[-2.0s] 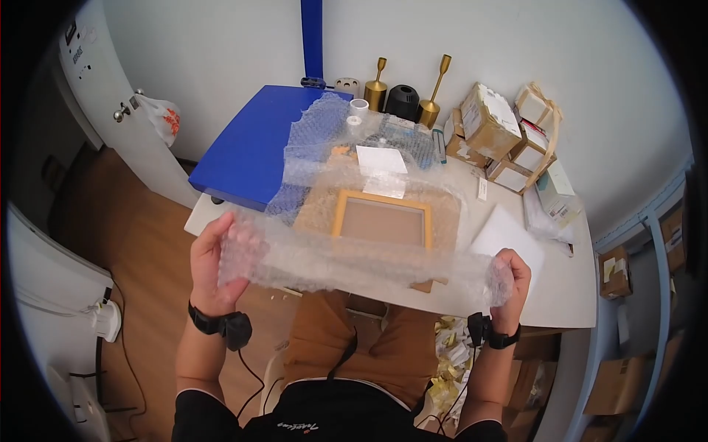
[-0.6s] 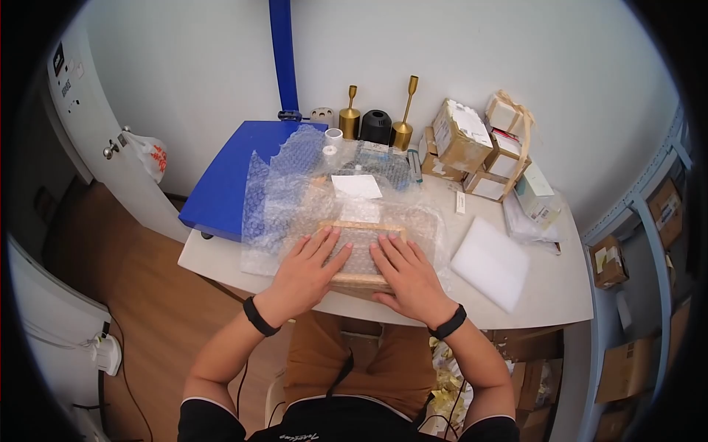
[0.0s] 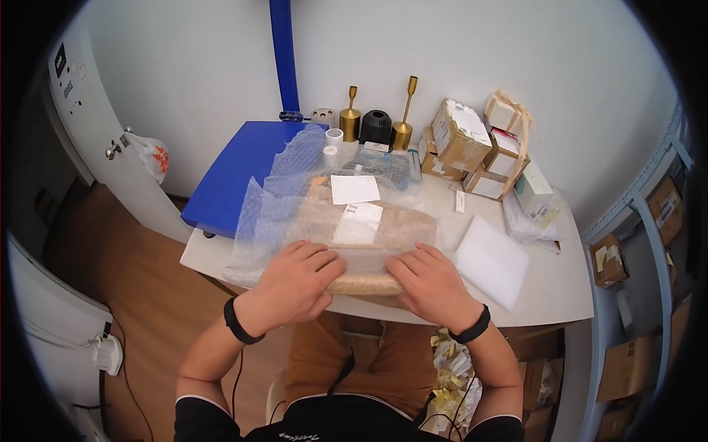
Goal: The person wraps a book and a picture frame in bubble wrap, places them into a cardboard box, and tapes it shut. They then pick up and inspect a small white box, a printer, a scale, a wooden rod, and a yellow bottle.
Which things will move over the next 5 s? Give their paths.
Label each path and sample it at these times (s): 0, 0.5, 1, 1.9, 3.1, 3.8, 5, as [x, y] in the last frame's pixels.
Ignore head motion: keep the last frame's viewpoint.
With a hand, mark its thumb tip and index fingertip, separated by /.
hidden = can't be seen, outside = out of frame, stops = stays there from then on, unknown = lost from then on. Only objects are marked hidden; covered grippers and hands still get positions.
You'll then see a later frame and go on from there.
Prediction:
clear bubble wrap sheet: [341, 230] [347, 216] stops
wooden picture frame: [364, 272] [367, 252] [366, 240] [363, 238] [363, 237] hidden [361, 238]
left hand: [322, 290]/[344, 260] [334, 252]/[334, 232] [333, 214]/[319, 217] [278, 211]/[278, 204] [362, 285]/[364, 243] unknown
right hand: [402, 289]/[391, 263] [399, 258]/[404, 239] [395, 221]/[400, 215] [443, 224]/[443, 218] [438, 218]/[438, 214] [448, 217]/[444, 223] [379, 276]/[383, 230]

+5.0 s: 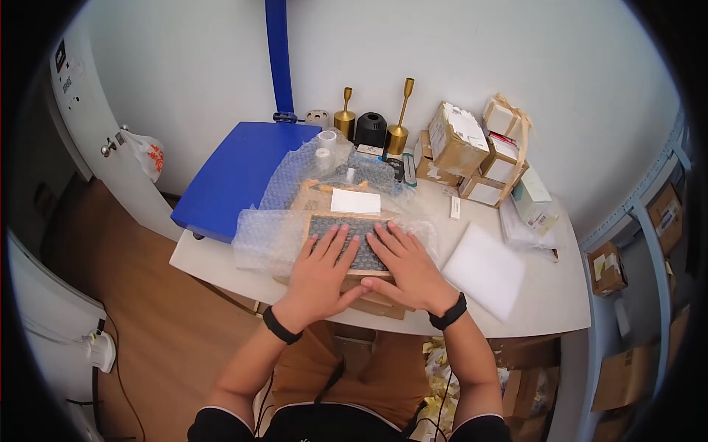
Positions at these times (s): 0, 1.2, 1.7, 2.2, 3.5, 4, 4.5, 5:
clear bubble wrap sheet: [337, 223] [346, 232] [348, 231] [352, 225] [347, 228] [356, 228] [342, 229] [333, 230]
left hand: [363, 285]/[355, 239] [337, 300]/[350, 254] [326, 286]/[335, 238] [307, 268]/[332, 235] [328, 213]/[332, 204] [353, 274]/[357, 223] [332, 279]/[330, 228] [310, 273]/[312, 231]
right hand: [365, 285]/[371, 237] [473, 208]/[443, 213] [467, 209]/[439, 215] [459, 210]/[438, 218] [453, 212]/[437, 218] [456, 211]/[439, 214] [382, 269]/[391, 217] [398, 280]/[407, 237]

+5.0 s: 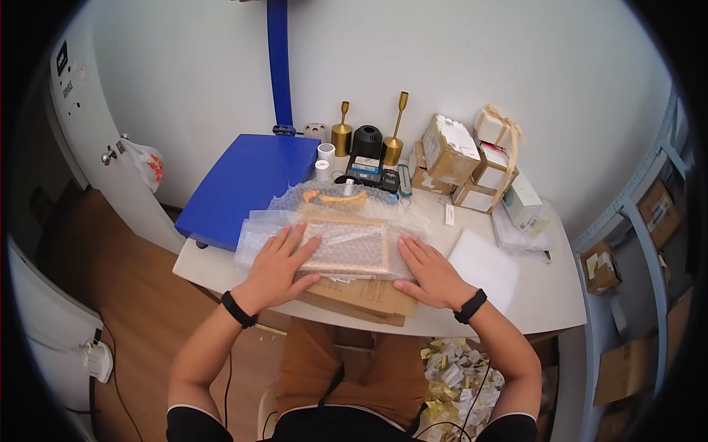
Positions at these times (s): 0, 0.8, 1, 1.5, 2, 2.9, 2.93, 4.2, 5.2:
clear bubble wrap sheet: [336, 236] [339, 237] [339, 236] [338, 237] [341, 238] [331, 235] [331, 235] [340, 268] [338, 229]
wooden picture frame: [343, 246] [344, 247] [344, 245] [344, 247] [347, 247] [338, 245] [338, 246] [347, 289] [359, 238]
left hand: [316, 278]/[317, 238] [349, 286]/[348, 247] [354, 286]/[352, 248] [357, 283]/[371, 255] [318, 273]/[337, 252] [339, 303]/[328, 260] [339, 304]/[328, 260] [324, 311]/[341, 278] [352, 284]/[356, 243]
right hand: [399, 282]/[405, 242] [403, 233]/[422, 216] [409, 235]/[428, 224] [420, 233]/[435, 213] [366, 283]/[363, 254] [347, 281]/[349, 221] [347, 280]/[349, 221] [375, 314]/[364, 282] [376, 221]/[384, 214]

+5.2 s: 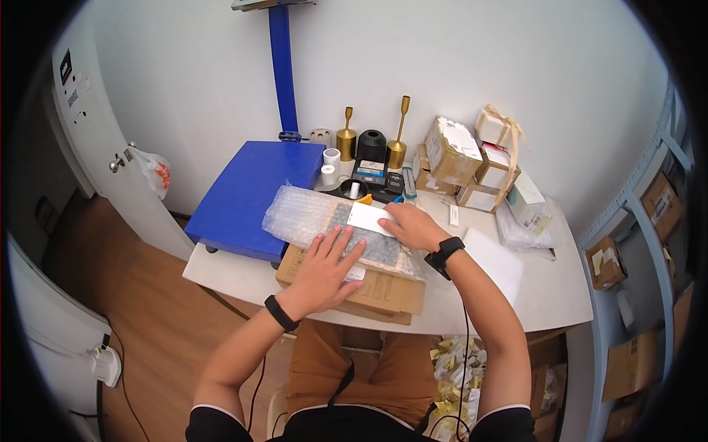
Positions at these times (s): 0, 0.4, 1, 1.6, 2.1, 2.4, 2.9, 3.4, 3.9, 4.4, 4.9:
clear bubble wrap sheet: [345, 231] [348, 233] [359, 235] [365, 237] [367, 238] [358, 236] [356, 242] [362, 245] [302, 188] [359, 227] [379, 251]
wooden picture frame: [365, 239] [365, 239] [367, 236] [369, 235] [369, 236] [367, 238] [362, 245] [363, 243] [327, 184] [359, 228] [369, 256]
left hand: [359, 283]/[363, 243] [360, 282]/[362, 245] [392, 288]/[406, 252] [394, 284]/[410, 258] [394, 286]/[410, 262] [399, 300]/[408, 273] [398, 306]/[405, 275] [393, 284]/[409, 274] [279, 196]/[263, 177] [298, 225]/[284, 205] [334, 269]/[333, 228]
right hand: [381, 222]/[389, 216] [391, 230]/[395, 218] [423, 245]/[428, 230] [438, 250]/[440, 244] [448, 227]/[450, 220] [409, 238]/[412, 227] [400, 243]/[400, 240] [408, 229]/[399, 233] [386, 257]/[359, 262] [411, 249]/[396, 226] [408, 256]/[398, 248]

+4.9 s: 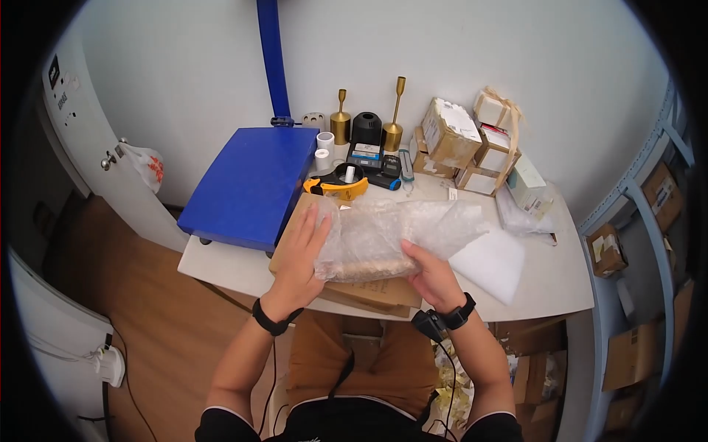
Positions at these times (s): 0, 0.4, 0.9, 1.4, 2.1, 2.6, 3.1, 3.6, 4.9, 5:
clear bubble wrap sheet: [376, 238] [380, 248] [366, 255] [366, 252] [365, 253] [365, 254] [374, 266] [451, 269] [459, 264] [459, 264]
wooden picture frame: [365, 243] [374, 253] [366, 257] [366, 254] [365, 255] [365, 256] [374, 268] [451, 271] [457, 266] [456, 266]
left hand: [329, 258]/[327, 214] [333, 270]/[347, 236] [356, 297]/[357, 237] [356, 300]/[366, 243] [351, 302]/[376, 254] [353, 302]/[377, 266] [354, 291]/[374, 269] [443, 302]/[462, 285] [410, 313]/[414, 299] [412, 313]/[413, 297]
right hand: [407, 243]/[395, 234] [411, 251]/[419, 225] [370, 300]/[378, 238] [366, 298]/[373, 245] [386, 287]/[381, 254] [392, 270]/[415, 229] [408, 269]/[405, 244] [486, 307]/[482, 271] [478, 282]/[473, 260] [477, 280]/[470, 259]

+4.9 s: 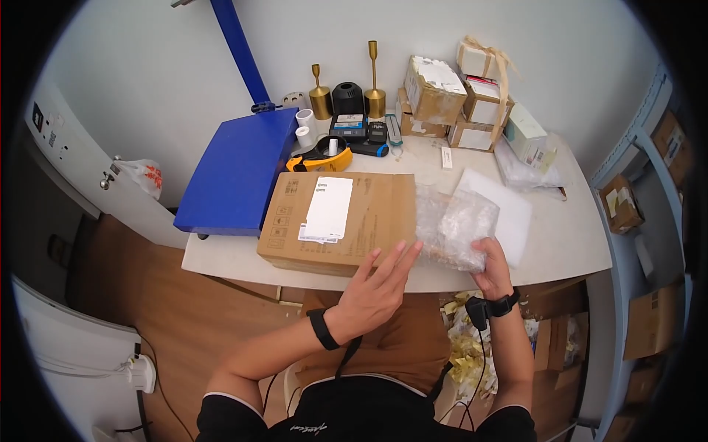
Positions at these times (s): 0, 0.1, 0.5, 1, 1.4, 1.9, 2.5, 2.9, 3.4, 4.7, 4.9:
clear bubble wrap sheet: [454, 228] [453, 227] [450, 229] [429, 239] [426, 245] [409, 251] [400, 242] [403, 235] hidden hidden hidden
wooden picture frame: [451, 230] [451, 229] [447, 232] [428, 241] [425, 246] [409, 252] [400, 243] [403, 236] hidden hidden hidden
white foam sheet: [500, 212] [500, 212] [500, 212] [500, 212] [500, 212] [500, 212] [500, 212] [500, 212] [500, 212] [469, 214] [474, 212]
left hand: [399, 285]/[401, 270] [402, 285]/[401, 267] [404, 291]/[397, 279] [392, 262]/[395, 220] [392, 264]/[391, 243] [380, 264]/[373, 270] [340, 266]/[318, 274] [359, 261]/[344, 268] [388, 273]/[381, 278] [389, 270]/[390, 266] [388, 268]/[389, 266]
right hand: [476, 246]/[469, 221] [474, 244]/[467, 221] [467, 242]/[457, 222] [430, 252]/[421, 234] [425, 258]/[421, 232] [411, 267]/[419, 234] [411, 264]/[431, 214] [409, 257]/[438, 207] [373, 270]/[362, 244] [492, 227]/[515, 228] [506, 226]/[510, 221]

